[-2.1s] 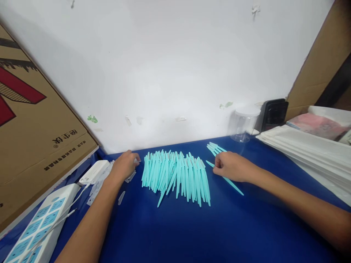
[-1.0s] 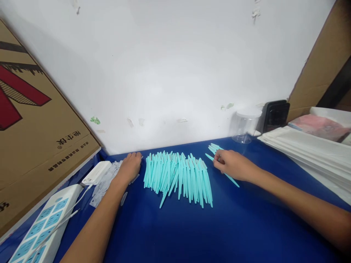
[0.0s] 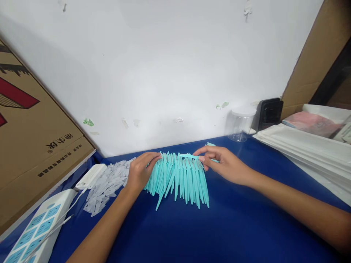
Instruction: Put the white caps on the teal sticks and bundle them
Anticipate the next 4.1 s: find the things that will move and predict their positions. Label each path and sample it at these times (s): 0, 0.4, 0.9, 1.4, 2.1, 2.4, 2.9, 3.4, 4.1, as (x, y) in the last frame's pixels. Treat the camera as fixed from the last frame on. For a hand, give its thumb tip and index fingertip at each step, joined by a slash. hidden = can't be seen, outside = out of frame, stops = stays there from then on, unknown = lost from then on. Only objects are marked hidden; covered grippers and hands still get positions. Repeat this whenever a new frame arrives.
teal plastic stick: (197, 158) (195, 157) (194, 161) (194, 160) (194, 167) (196, 174) (213, 162) (215, 164) (214, 158)
translucent white cap: (162, 155) (169, 157) (172, 159) (173, 158) (182, 167) (185, 171) (204, 151) hidden hidden
left hand: (160, 158)/(162, 156) (164, 160)/(167, 158) (167, 162)/(169, 161) (168, 162)/(169, 161) (175, 169)/(176, 171) (178, 172)/(180, 174) (165, 161)/(168, 159) (164, 161)/(168, 160) (151, 156)/(153, 154)
right hand: (200, 158)/(194, 156) (200, 156)/(194, 160) (199, 158)/(200, 169) (198, 158)/(199, 168) (197, 166)/(195, 177) (196, 174)/(196, 184) (208, 156)/(217, 165) (209, 156)/(218, 162) (204, 176)/(211, 181)

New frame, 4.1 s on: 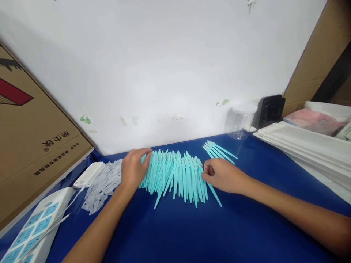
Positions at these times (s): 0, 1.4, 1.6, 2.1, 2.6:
teal plastic stick: (211, 187) (208, 169) (208, 168) (205, 161) (195, 160)
translucent white cap: hidden hidden (132, 173) (148, 151) (170, 159)
left hand: (149, 155)/(151, 153) (133, 178)/(130, 176) (136, 172)/(133, 172) (147, 150)/(146, 147) (166, 158)/(165, 156)
right hand: (204, 175)/(210, 179) (207, 162)/(211, 166) (207, 162)/(211, 166) (203, 156)/(208, 160) (198, 160)/(198, 165)

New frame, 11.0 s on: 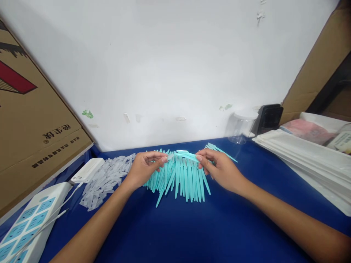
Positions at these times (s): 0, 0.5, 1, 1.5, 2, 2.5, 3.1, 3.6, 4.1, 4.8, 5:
teal plastic stick: (194, 159) (192, 160) (192, 162) (193, 162) (192, 164) (194, 170) (214, 162) (213, 163) (213, 163) (213, 163) hidden
teal plastic stick: (195, 156) (194, 156) (194, 158) (195, 158) (194, 159) (193, 165) (218, 152) (216, 150) (211, 149) (208, 150) (205, 151)
translucent white cap: (170, 156) (170, 157) (171, 159) (172, 159) (175, 162) (181, 169) (204, 153) (203, 153) (203, 153) (203, 153) hidden
translucent white cap: hidden hidden hidden hidden hidden hidden hidden hidden hidden (147, 152) (157, 153)
left hand: (167, 160)/(168, 158) (167, 159)/(168, 157) (168, 160)/(169, 159) (168, 159)/(168, 159) (170, 162)/(170, 163) (176, 169)/(175, 170) (163, 154)/(163, 155) (144, 154)/(145, 154) (136, 167)/(131, 167) (151, 151)/(151, 148) (156, 153)/(156, 149)
right hand: (198, 157)/(197, 161) (198, 157)/(195, 160) (198, 159)/(195, 161) (198, 159)/(195, 161) (197, 160)/(195, 163) (195, 166)/(193, 170) (219, 148)/(219, 150) (219, 148)/(219, 151) (214, 149)/(212, 151) (211, 150)/(209, 152) (208, 150)/(207, 154)

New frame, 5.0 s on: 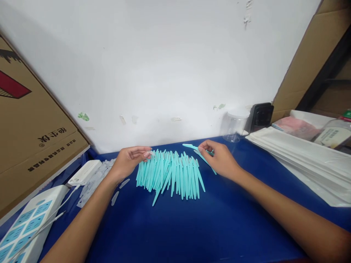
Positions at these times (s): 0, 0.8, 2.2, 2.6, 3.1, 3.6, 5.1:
teal plastic stick: (199, 150) (187, 162) hidden hidden hidden hidden hidden
teal plastic stick: hidden hidden (203, 181) (203, 174) (202, 175) (204, 169) (188, 164)
teal plastic stick: hidden hidden (196, 179) (196, 179) (196, 179) (203, 164) (188, 159)
translucent white cap: (152, 153) (170, 162) hidden hidden hidden hidden hidden
translucent white cap: (124, 183) (124, 183) (124, 183) (124, 183) (126, 180) (141, 153) (173, 164)
left hand: (151, 154)/(152, 150) (165, 163)/(166, 162) (125, 148)/(121, 152) (131, 174)/(128, 173) (134, 178)/(129, 180) (144, 154)/(142, 153) (167, 164)/(166, 164)
right hand: (201, 149)/(201, 152) (190, 162)/(190, 165) (201, 174)/(205, 176) (204, 169)/(207, 174) (198, 170)/(206, 175) (202, 166)/(209, 170) (189, 164)/(192, 170)

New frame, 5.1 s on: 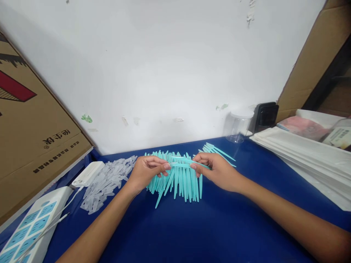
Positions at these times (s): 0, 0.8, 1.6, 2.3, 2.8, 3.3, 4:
teal plastic stick: (191, 166) (213, 154) hidden hidden hidden hidden hidden
teal plastic stick: (191, 161) (216, 147) (213, 155) (216, 154) (213, 149) (213, 149) (196, 157)
translucent white cap: (117, 200) (117, 200) (117, 200) (117, 200) (117, 201) (126, 196) (167, 159)
left hand: (170, 166)/(168, 166) (154, 157)/(151, 158) (137, 165)/(131, 168) (127, 189)/(124, 185) (119, 198)/(115, 195) (135, 192)/(130, 193) (166, 160)/(166, 156)
right hand: (192, 165)/(195, 172) (214, 148)/(216, 151) (208, 158)/(212, 159) (212, 156)/(219, 158) (209, 152)/(214, 154) (205, 151)/(211, 156) (197, 157)/(197, 167)

